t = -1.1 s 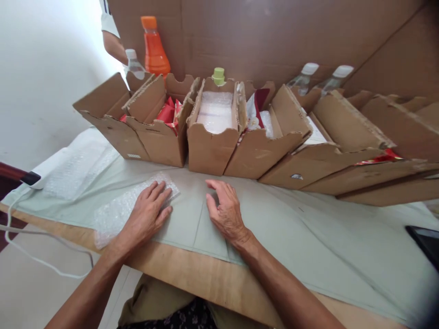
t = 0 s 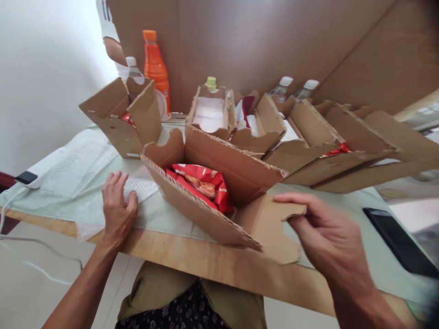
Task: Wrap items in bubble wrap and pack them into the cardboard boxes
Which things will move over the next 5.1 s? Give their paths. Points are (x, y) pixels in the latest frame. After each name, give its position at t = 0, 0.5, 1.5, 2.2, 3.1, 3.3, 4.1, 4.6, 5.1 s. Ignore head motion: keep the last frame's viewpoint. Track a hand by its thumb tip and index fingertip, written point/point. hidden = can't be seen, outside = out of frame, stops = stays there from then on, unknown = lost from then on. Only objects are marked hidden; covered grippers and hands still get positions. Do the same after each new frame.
barcoded cardboard box with red snack packets: (216, 194) (248, 191) (265, 178) stops
bubble wrap strip: (130, 196) (131, 204) (126, 206) (256, 257) (245, 249) (249, 254) (281, 284) (277, 289) (279, 276)
left hand: (135, 191)/(131, 173) (193, 225)/(181, 190) (140, 210)/(145, 206) (225, 260)/(235, 248) (205, 268)/(217, 254) (203, 262)/(217, 252) (216, 269)/(244, 247) (229, 268)/(240, 252) (227, 288)/(254, 283)
right hand: (282, 204)/(273, 196) (266, 232)/(265, 230) (280, 242)/(278, 231) (289, 257)/(300, 236) (279, 277)/(266, 266) (282, 286)/(273, 279) (260, 321)/(246, 311) (289, 305)/(293, 296) (265, 297)/(256, 287)

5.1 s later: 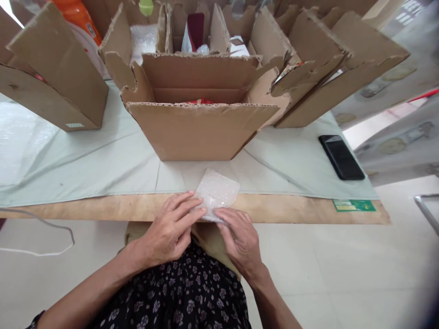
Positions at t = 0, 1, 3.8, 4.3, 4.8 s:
barcoded cardboard box with red snack packets: (204, 110) (204, 110) (239, 159) (161, 148) (57, 134)
bubble wrap strip: (217, 196) (209, 201) (251, 137) (182, 123) (73, 97)
left hand: (188, 220)/(208, 210) (206, 208)/(208, 196) (180, 195)/(168, 166) (133, 193)/(114, 174) (105, 198)/(62, 186)
right hand: (221, 219)/(212, 213) (220, 213)/(216, 204) (257, 198)/(263, 205) (191, 170)/(208, 180) (115, 121)/(114, 90)

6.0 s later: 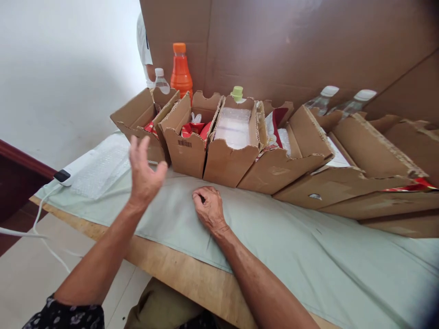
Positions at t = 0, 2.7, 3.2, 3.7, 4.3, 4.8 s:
bubble wrap strip: (99, 171) (99, 171) (98, 167) (120, 281) hidden (285, 314)
left hand: (164, 165)/(151, 138) (138, 186)/(138, 174) (97, 173)/(100, 172) (108, 248)/(111, 247) outside (214, 255)/(220, 240)

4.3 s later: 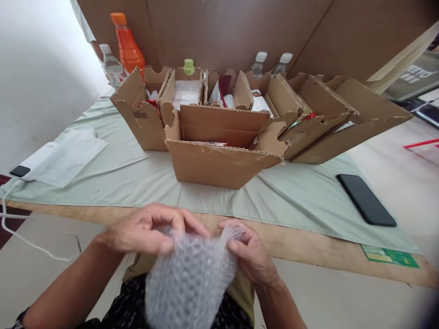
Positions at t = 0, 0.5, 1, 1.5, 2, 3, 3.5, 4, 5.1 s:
bubble wrap strip: (192, 279) (217, 207) (215, 210) (216, 209) (234, 234) (278, 243) (273, 218) (270, 220) (262, 236)
left hand: (178, 240)/(171, 246) (180, 196)/(185, 186) (204, 233)/(209, 213) (180, 220)/(182, 205) (187, 222)/(194, 222) (233, 254)/(274, 246) (244, 227)/(255, 214) (252, 243)/(264, 240) (268, 241)/(265, 234)
right hand: (233, 238)/(219, 220) (261, 207)/(271, 192) (261, 224)/(261, 214) (256, 222)/(259, 224) (267, 256)/(277, 232) (273, 305)/(270, 281) (280, 259)/(291, 239) (277, 248)/(268, 243) (278, 250)/(276, 239)

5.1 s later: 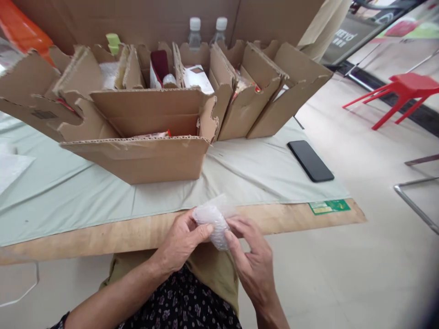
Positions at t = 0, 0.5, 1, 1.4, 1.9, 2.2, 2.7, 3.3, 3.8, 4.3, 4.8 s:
cardboard box with pink and red snack packets: (147, 137) (147, 137) (142, 133) (134, 131) (115, 122) (153, 131) (175, 167) outside outside outside outside
bubble wrap strip: (214, 221) (232, 222) (187, 107) (184, 129) (176, 131) (180, 132) (192, 154) (65, 161) (21, 161) outside outside
left hand: (216, 225)/(218, 217) (176, 215)/(177, 189) (112, 169)/(106, 160) (112, 170)/(107, 159) (98, 169)/(33, 135) (125, 173)/(104, 146) (134, 211)/(120, 183) (1, 222)/outside (27, 247)/outside (74, 248)/outside (55, 205)/outside
right hand: (230, 230)/(228, 219) (231, 223)/(233, 217) (195, 101)/(205, 103) (193, 135)/(200, 128) (176, 119)/(190, 124) (194, 161)/(204, 147) (202, 200)/(213, 209) (95, 200)/(85, 165) (72, 185)/(65, 162) (50, 164)/(30, 135) (81, 176)/(66, 160)

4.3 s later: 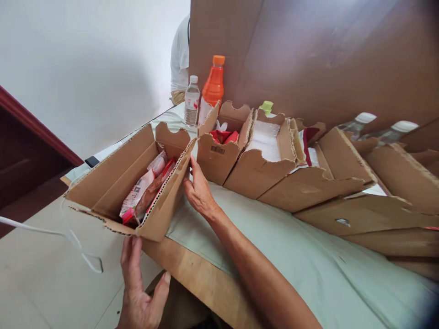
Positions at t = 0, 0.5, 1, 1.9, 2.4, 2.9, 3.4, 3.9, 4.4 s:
cardboard box with pink and red snack packets: (137, 183) (158, 156) (183, 132) (180, 135) stops
bubble wrap strip: (158, 164) (170, 143) (187, 125) (188, 124) (188, 124) (188, 124) hidden hidden hidden
white wrapping sheet: (132, 159) (132, 159) (132, 159) (135, 150) (132, 154) (128, 157) stops
left hand: (163, 267)/(136, 238) (171, 217)/(151, 188) (186, 182)/(180, 159) (139, 174)/(127, 160) (155, 173)/(147, 160) (173, 202)/(172, 187) (171, 224)/(172, 204) stops
right hand: (184, 181)/(186, 154) (185, 193)/(183, 175) (188, 191)/(181, 188) (188, 189)/(181, 188) (187, 190)/(180, 189) (185, 190)/(178, 187) (261, 275)/(261, 249) (262, 294)/(262, 265) (263, 293)/(262, 266)

